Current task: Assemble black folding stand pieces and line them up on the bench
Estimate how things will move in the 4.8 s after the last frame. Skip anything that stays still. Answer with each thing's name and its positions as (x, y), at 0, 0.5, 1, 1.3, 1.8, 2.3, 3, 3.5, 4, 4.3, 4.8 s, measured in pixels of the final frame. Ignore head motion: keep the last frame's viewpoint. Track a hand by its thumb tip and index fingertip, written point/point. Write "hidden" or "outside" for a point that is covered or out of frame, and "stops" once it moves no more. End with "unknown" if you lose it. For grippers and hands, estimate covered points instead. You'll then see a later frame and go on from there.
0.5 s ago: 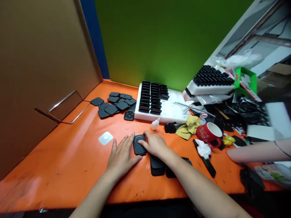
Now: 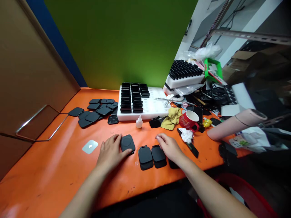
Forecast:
black folding stand with ring: (127, 144) (127, 166) (129, 143) (128, 141) stops
grey square pad: (90, 147) (90, 147) (91, 148) (92, 148) (118, 157) (128, 160) (130, 160) (138, 161) (169, 179) (171, 179) (182, 158)
left hand: (129, 149)/(123, 136) (121, 154)/(123, 154) (90, 150)/(83, 146) (93, 152)/(87, 147) (118, 164)/(118, 157) (127, 164)/(127, 159) (128, 164)/(127, 160) (138, 167)/(134, 162) (168, 183)/(163, 175) (168, 183)/(163, 172) (160, 177)/(156, 172)
right hand: (158, 138)/(155, 140) (136, 164)/(133, 153) (132, 138)/(133, 141) (131, 143)/(129, 138) (127, 157)/(122, 154) (132, 161)/(129, 154) (138, 151)/(138, 153) (205, 176)/(202, 177) (211, 203)/(207, 207) (184, 185)/(178, 188) (184, 160)/(184, 166)

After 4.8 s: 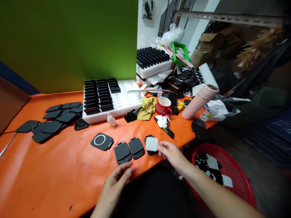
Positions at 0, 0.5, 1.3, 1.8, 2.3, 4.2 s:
black folding stand with ring: (102, 142) (102, 142) (101, 148) (106, 157) (104, 117) hidden
grey square pad: (151, 144) (143, 127) stops
black folding stand: (123, 153) (123, 153) (123, 153) (123, 153) (123, 153) (112, 140)
left hand: (132, 169)/(132, 164) (114, 162)/(116, 158) (99, 146)/(97, 144) (89, 153)/(96, 147) (98, 119)/(101, 113) (110, 141)/(112, 137)
right hand: (156, 145)/(157, 151) (149, 140)/(148, 137) (127, 152)/(124, 143) (105, 156)/(107, 158) (108, 114)/(104, 115) (112, 136)/(114, 132)

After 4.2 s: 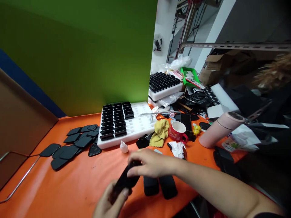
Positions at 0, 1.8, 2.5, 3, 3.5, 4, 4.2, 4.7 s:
long silver magnet rod: (154, 113) hidden (148, 91) (128, 91) (128, 90) (124, 94) (115, 92) (109, 92)
left hand: (125, 181)/(126, 173) (142, 112)/(142, 110) (145, 100)/(143, 92) (133, 91)/(135, 93) (134, 91)/(137, 97) (130, 93)/(132, 101) (127, 93)/(128, 101) (123, 94)/(125, 102)

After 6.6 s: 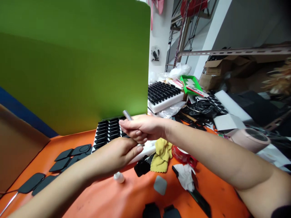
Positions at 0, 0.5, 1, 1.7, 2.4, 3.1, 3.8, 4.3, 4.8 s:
black folding stand: (151, 211) (151, 211) (151, 211) (151, 211) (151, 211) (151, 211) (151, 211) (151, 211) outside
black folding stand: (171, 213) (171, 213) (171, 213) (171, 213) (171, 213) (171, 213) (171, 213) (171, 213) outside
long silver magnet rod: (133, 124) (116, 134) (139, 119) (145, 118) (148, 116) (152, 120) (143, 123) (146, 126) (146, 126)
short silver magnet stack: hidden hidden hidden hidden hidden hidden (166, 127) (165, 143) hidden
left hand: (143, 152)/(139, 159) (122, 119)/(123, 130) (142, 112)/(142, 117) (145, 116)/(143, 111) (153, 128)/(151, 128) (152, 127)/(149, 126) (146, 124)/(143, 123) (134, 144)/(134, 136) outside/(152, 204)
right hand: (120, 123)/(130, 133) (143, 116)/(147, 121) (149, 120)/(151, 123) (142, 122)/(142, 121) (142, 110)/(145, 115) (151, 113)/(151, 120) (158, 126)/(158, 133) (163, 151)/(162, 146) outside/(171, 209)

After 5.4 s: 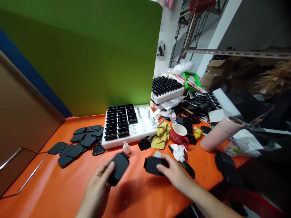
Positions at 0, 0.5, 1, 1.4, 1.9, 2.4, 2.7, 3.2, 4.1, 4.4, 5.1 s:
black folding stand: (118, 168) (115, 122) (127, 125) (135, 123) (134, 127) stops
black folding stand: (156, 165) (133, 123) (133, 123) stops
open black hinged stand with round recesses: (99, 150) (99, 150) (99, 150) (99, 150) (99, 150) (99, 150) (99, 150) (90, 150) (122, 217) (134, 205) outside
left hand: (114, 165)/(116, 159) (115, 123)/(114, 119) (126, 124)/(127, 122) (133, 123)/(134, 122) (130, 124)/(131, 125) (117, 127)/(122, 124) (95, 151)/(95, 147) (95, 151)/(94, 151) (113, 195)/(115, 193) (138, 204)/(138, 194) outside/(150, 207)
right hand: (158, 166)/(156, 159) (133, 122)/(133, 123) unknown

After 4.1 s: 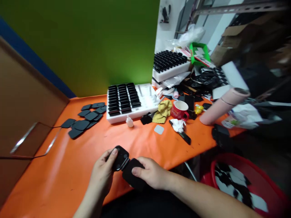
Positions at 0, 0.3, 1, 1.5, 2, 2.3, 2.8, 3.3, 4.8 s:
open black hinged stand with round recesses: (127, 165) (143, 159) (150, 170) (143, 162) (141, 163) (143, 159) (143, 163) (141, 158) (138, 170)
short silver magnet stack: hidden hidden (173, 190) (145, 159) (147, 160) (144, 166) (142, 156) (142, 163) (143, 154)
left hand: (118, 152)/(121, 152) (140, 159)/(139, 153) (150, 180)/(150, 161) (143, 179)/(140, 157) (141, 180)/(140, 158) (145, 172)/(141, 156) (144, 174)/(140, 157) (144, 169)/(139, 152) (138, 163)/(139, 156)
right hand: (132, 170)/(130, 171) (159, 176)/(157, 183) (176, 185)/(172, 186) (145, 165)/(147, 165) (140, 167)/(145, 167) (140, 167)/(143, 170) (146, 157)/(145, 163) (139, 168)/(142, 167) (143, 152)/(140, 161)

